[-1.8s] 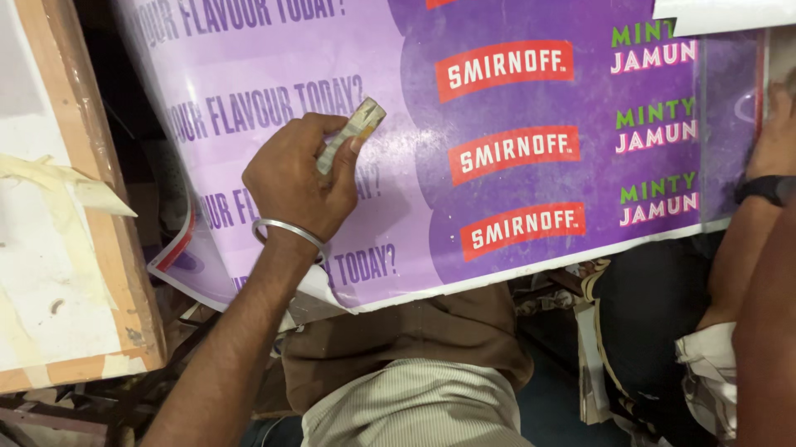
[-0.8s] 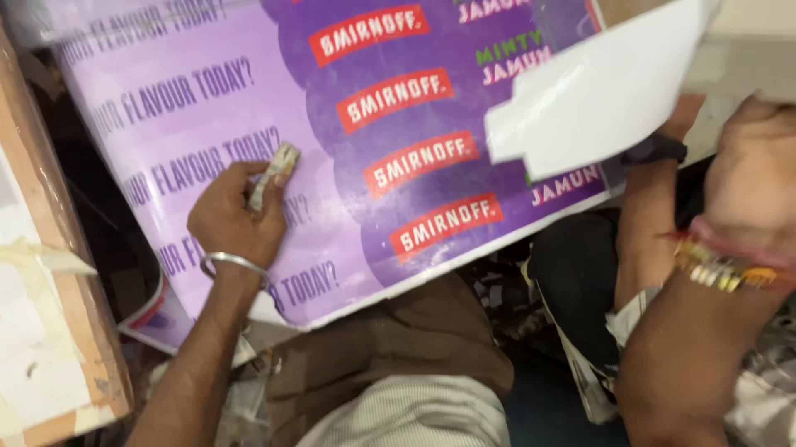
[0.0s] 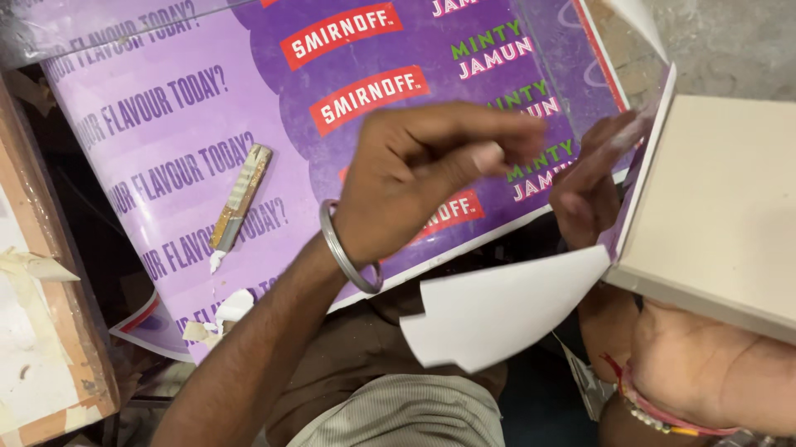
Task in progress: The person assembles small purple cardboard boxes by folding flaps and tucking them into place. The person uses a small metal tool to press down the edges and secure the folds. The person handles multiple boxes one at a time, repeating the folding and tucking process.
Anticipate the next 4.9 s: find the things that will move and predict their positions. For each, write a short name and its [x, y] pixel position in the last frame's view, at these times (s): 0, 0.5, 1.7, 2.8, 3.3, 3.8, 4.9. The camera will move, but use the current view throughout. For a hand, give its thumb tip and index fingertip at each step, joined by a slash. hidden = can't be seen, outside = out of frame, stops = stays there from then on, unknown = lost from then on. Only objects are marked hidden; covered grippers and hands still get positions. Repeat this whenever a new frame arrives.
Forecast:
purple Walcida cardboard box: [703, 205] [704, 265] [473, 300] [317, 215] [304, 223] [316, 218] [359, 219]
left hand: [486, 154]/[509, 131] [512, 168]/[589, 193] [163, 281]/[348, 225] [173, 251]/[268, 197] [200, 264]/[253, 223] [236, 277]/[271, 232] [342, 279]/[318, 219]
right hand: [637, 220]/[650, 190] [574, 200]/[586, 176] [626, 120]/[625, 109] [339, 207]/[355, 224] [307, 213]/[337, 230] [360, 209]/[353, 212] [424, 221]/[406, 215]

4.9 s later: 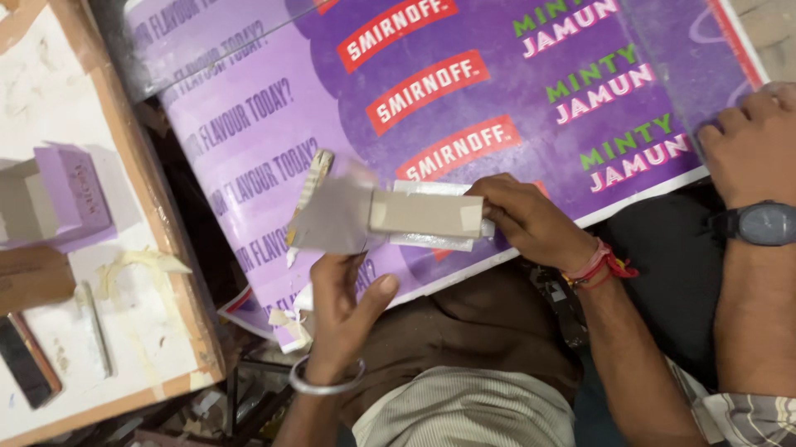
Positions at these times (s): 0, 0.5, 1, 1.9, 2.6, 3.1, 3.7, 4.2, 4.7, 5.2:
purple Walcida cardboard box: [417, 215] [435, 218] [426, 215] [390, 215] [401, 176] [465, 246] [510, 213] [485, 162] [428, 177] [433, 205]
left hand: [395, 278]/[375, 217] [500, 305]/[397, 196] [505, 307]/[402, 190] [457, 325]/[377, 240] [401, 329]/[354, 268] [284, 401]/[358, 231] [342, 338]/[357, 243] [344, 268]/[326, 232] [339, 262]/[298, 230] [358, 287]/[283, 206]
right hand: [487, 213]/[468, 207] [475, 222]/[456, 205] [475, 213]/[452, 186] [411, 268]/[407, 256] [424, 236]/[419, 224] [594, 165]/[588, 149] [567, 171]/[589, 142] [500, 235]/[495, 221] [474, 227]/[454, 215] [497, 240]/[482, 231]

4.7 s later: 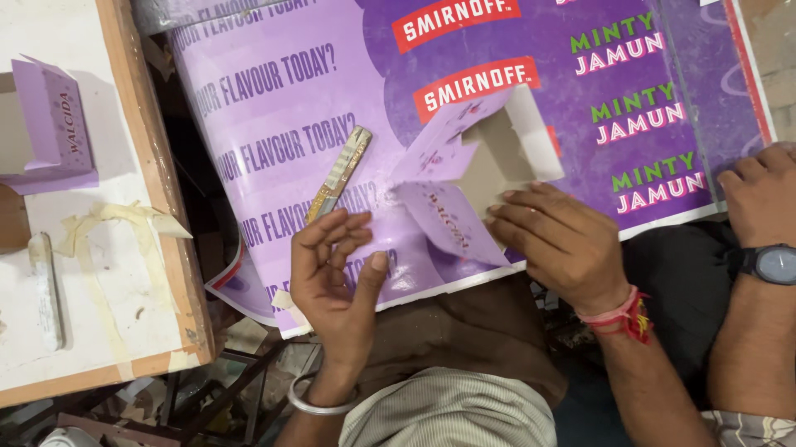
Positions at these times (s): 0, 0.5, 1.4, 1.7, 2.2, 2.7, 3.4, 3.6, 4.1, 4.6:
purple Walcida cardboard box: [475, 176] [468, 205] [526, 245] [514, 265] [547, 215] [535, 246] [564, 240] [562, 253] [518, 276] [504, 277]
left hand: [378, 250]/[334, 209] [407, 277]/[339, 181] [576, 436]/[610, 129] [528, 435]/[517, 217] [551, 385]/[546, 278] [598, 440]/[476, 225] [523, 423]/[377, 227] [320, 274]/[412, 209] [298, 351]/[432, 258] [361, 301]/[407, 197]
right hand: [513, 232]/[497, 217] [527, 248]/[517, 237] [726, 161]/[728, 165] [719, 159]/[720, 162] [725, 159]/[725, 164] [731, 160]/[731, 160] [722, 161]/[723, 165] stops

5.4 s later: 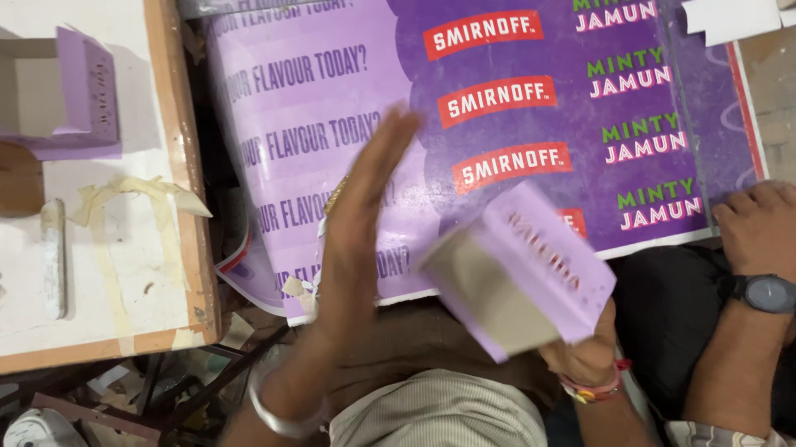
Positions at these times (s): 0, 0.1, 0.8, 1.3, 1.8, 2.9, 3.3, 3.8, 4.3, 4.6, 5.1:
purple Walcida cardboard box: [520, 271] [515, 290] [526, 264] [569, 243] [487, 197] [474, 204] [473, 204] [486, 225] [499, 241] [508, 243] [510, 235]
left hand: [374, 244]/[401, 162] [364, 203]/[451, 136] [470, 336]/[464, 194] [545, 373]/[491, 224] [361, 278]/[394, 252] [430, 262]/[392, 202] [429, 253]/[391, 204] [464, 274]/[410, 210] [472, 289]/[424, 224] [486, 288]/[443, 241] [482, 279]/[435, 271]
right hand: [709, 196]/[711, 196] [714, 191]/[714, 192] [714, 204]/[711, 202] [676, 226]/[674, 216] [472, 254]/[465, 240] [472, 276]/[541, 208] [456, 264]/[449, 233] [493, 282]/[494, 275] [510, 299]/[523, 292] [510, 300]/[518, 290] [496, 295]/[509, 280]

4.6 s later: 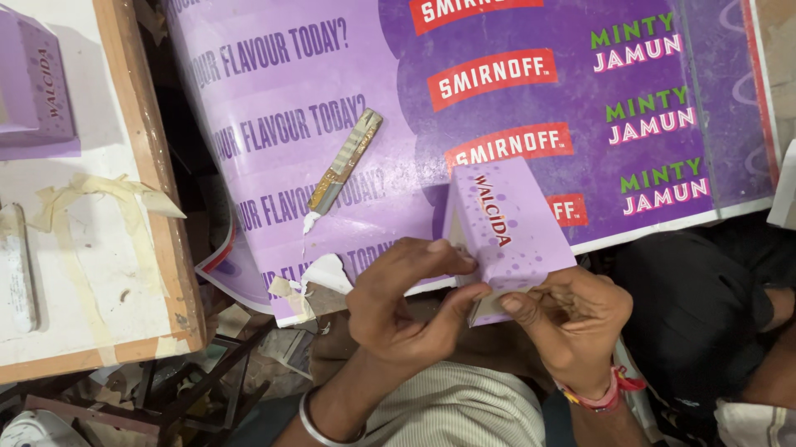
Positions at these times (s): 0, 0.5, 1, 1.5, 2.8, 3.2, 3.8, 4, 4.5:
purple Walcida cardboard box: [507, 236] [510, 229] [488, 182] [474, 180] [431, 204] [464, 193] [460, 194] [448, 193] [403, 172]
left hand: [484, 287]/[436, 241] [480, 278]/[429, 279] [380, 221]/[358, 193] [465, 249]/[411, 168] [415, 272]/[391, 204] [421, 260]/[419, 207] [426, 238]/[422, 207] [409, 241]/[424, 216] [339, 235]/[300, 197]
right hand: [509, 294]/[518, 283] [495, 291]/[508, 274] [502, 253]/[477, 238] [531, 221]/[527, 146] [471, 254]/[438, 219] [464, 258]/[429, 217] [458, 258]/[445, 232] [452, 259]/[440, 233] [461, 284]/[460, 252]

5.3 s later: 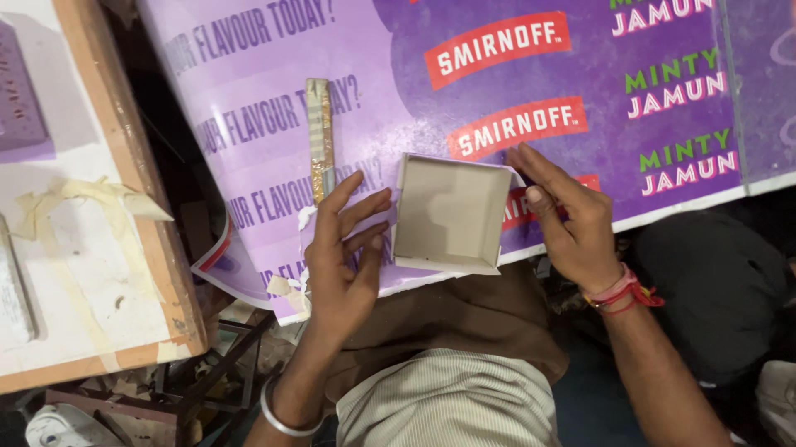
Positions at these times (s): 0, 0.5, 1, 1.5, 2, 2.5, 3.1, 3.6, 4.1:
purple Walcida cardboard box: [454, 214] [449, 219] [453, 211] [468, 210] [472, 206] [473, 205] [490, 198] [466, 184] [464, 179]
left hand: [376, 243]/[356, 175] [406, 293]/[340, 207] [428, 283]/[356, 231] [425, 264]/[357, 234] [422, 261]/[363, 224] [432, 274]/[369, 243] [464, 271]/[473, 259] [468, 246]/[486, 222] [457, 247]/[473, 226]
right hand: [526, 195]/[524, 150] [491, 236]/[510, 158] [462, 280]/[467, 234] [464, 265]/[457, 241] [451, 260]/[465, 250] [457, 257]/[448, 222] [528, 258]/[467, 192] [514, 239]/[500, 231] [488, 222]/[516, 219]

